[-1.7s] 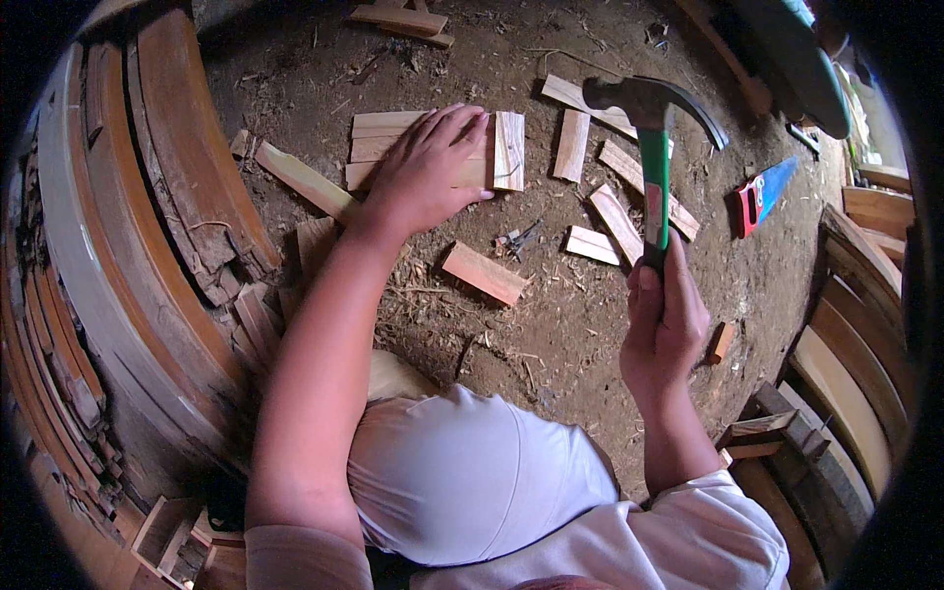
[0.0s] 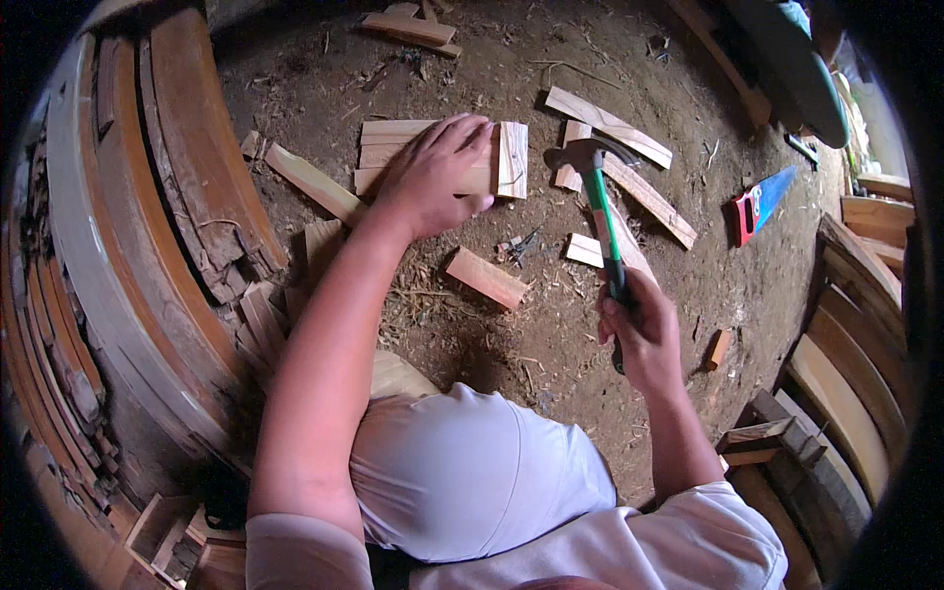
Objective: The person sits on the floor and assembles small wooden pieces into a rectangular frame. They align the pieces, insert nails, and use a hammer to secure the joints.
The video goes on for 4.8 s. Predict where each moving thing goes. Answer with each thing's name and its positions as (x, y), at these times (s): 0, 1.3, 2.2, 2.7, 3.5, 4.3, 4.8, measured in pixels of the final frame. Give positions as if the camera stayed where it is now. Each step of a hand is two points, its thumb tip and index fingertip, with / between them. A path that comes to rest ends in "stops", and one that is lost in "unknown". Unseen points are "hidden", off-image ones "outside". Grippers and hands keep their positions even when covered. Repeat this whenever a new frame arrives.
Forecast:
green-handled claw hammer: (603, 224) (609, 202) (654, 209) (676, 197) (688, 204) (592, 217) (664, 206)
left hand: (484, 187)/(486, 123) (477, 156)/(487, 123) stops
right hand: (606, 301)/(606, 276) (634, 303)/(639, 247) (640, 307)/(665, 255) (658, 298)/(676, 249) (644, 303)/(658, 253) (628, 307)/(630, 256) (630, 302)/(647, 256)

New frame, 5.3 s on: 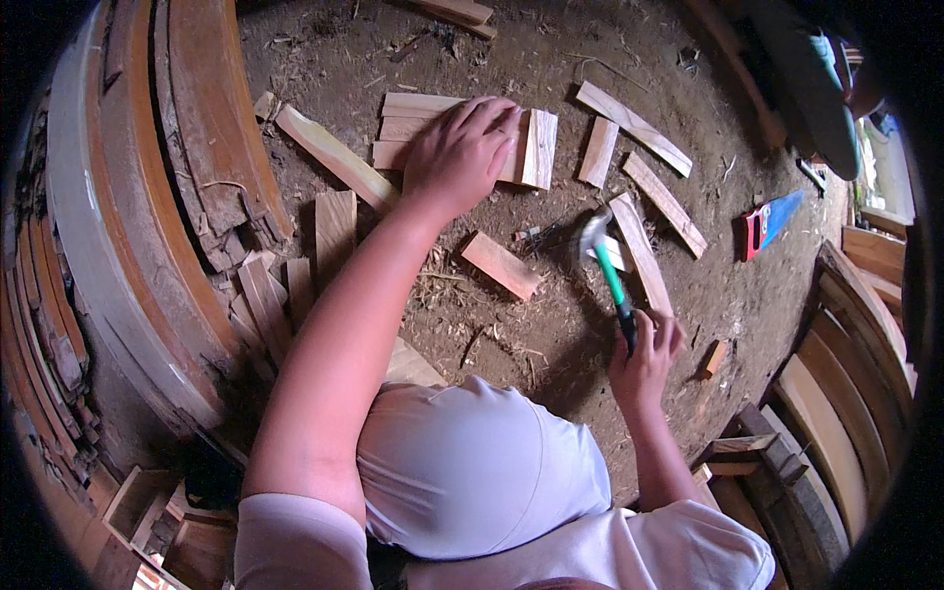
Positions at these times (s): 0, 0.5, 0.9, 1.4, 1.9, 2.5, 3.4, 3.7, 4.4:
small metal nail: hidden hidden hidden (541, 113) (539, 116) (540, 115) (541, 114) (539, 114) (570, 114)
left hand: (505, 142)/(515, 111) (511, 142)/(518, 111) (507, 143)/(517, 112) (486, 148)/(505, 124) (494, 142)/(511, 114) (493, 141)/(510, 113) (478, 143)/(509, 107) (485, 117)/(511, 93) (479, 105)/(491, 79)
right hand: (628, 331)/(642, 305) (551, 254)/(546, 240) (553, 223)/(554, 209) (554, 113)/(552, 101) (553, 120)/(554, 109) (550, 117)/(551, 104) (550, 119)/(553, 110) (547, 118)/(552, 112) (581, 114)/(587, 107)

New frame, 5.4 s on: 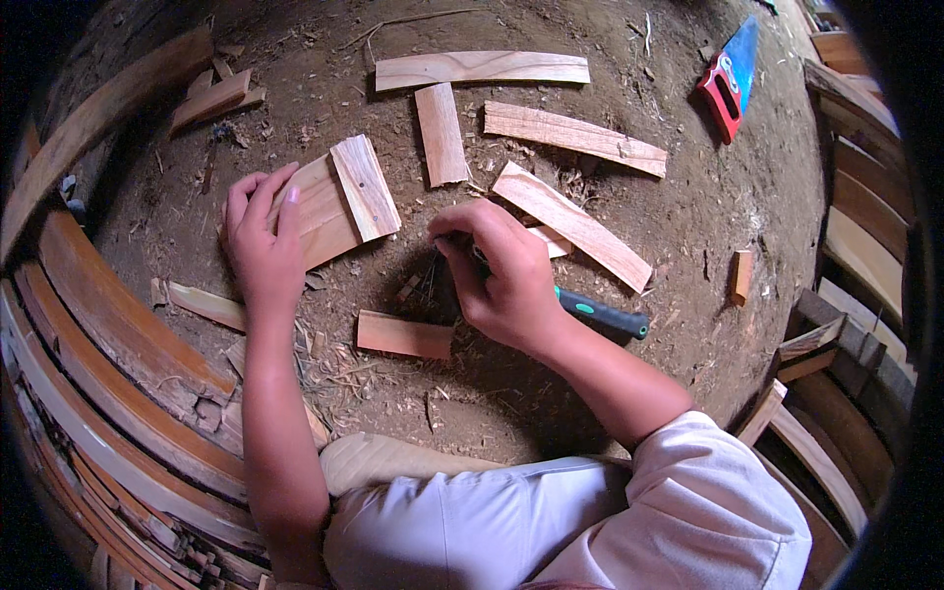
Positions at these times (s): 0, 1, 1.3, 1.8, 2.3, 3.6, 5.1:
small metal nail: (432, 240) hidden hidden hidden (362, 140) (399, 116) (368, 130)
left hand: (289, 191)/(288, 169) (297, 181)/(296, 159) (299, 179)/(295, 159) (302, 177)/(297, 165) (312, 173)/(307, 158) (325, 169)/(325, 143) (324, 168)/(327, 147)
right hand: (452, 253)/(441, 231) (450, 239)/(446, 225) (451, 240)/(447, 223) (454, 239)/(450, 222) (376, 139)/(371, 124) (410, 103)/(408, 91) (381, 127)/(378, 110)

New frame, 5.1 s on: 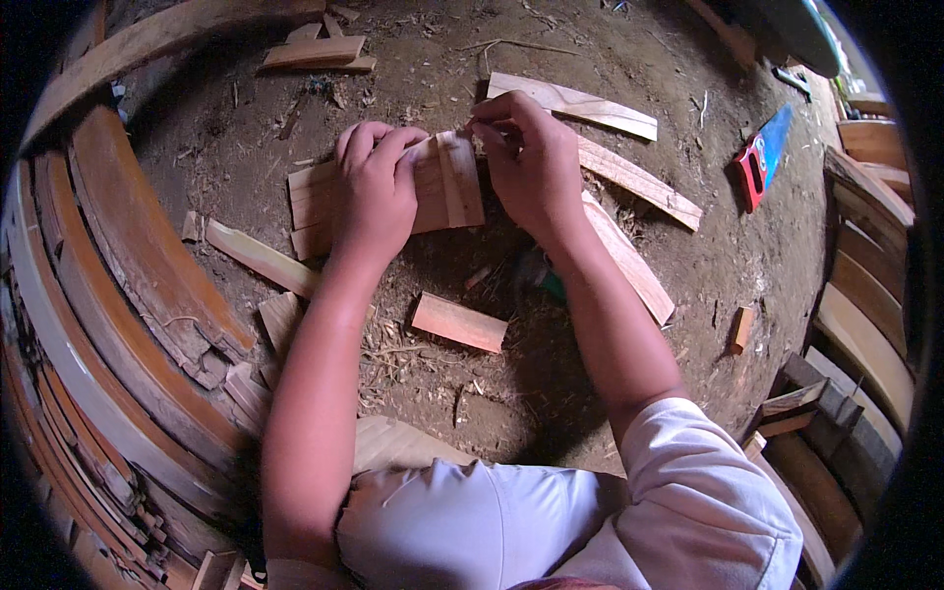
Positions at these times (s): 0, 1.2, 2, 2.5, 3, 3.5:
green-handled claw hammer: (555, 286) (555, 286) (555, 286) (555, 286) (555, 286) (595, 291)
left hand: (410, 151)/(419, 133) (411, 156)/(423, 131) (435, 145)/(450, 112) (445, 146)/(450, 122) (462, 141)/(447, 138) (467, 134)/(454, 136)
right hand: (480, 130)/(482, 114) (470, 140)/(471, 129) (473, 139)/(472, 129) (480, 148)/(462, 131) (550, 204)/(561, 183) (640, 345)/(646, 321)

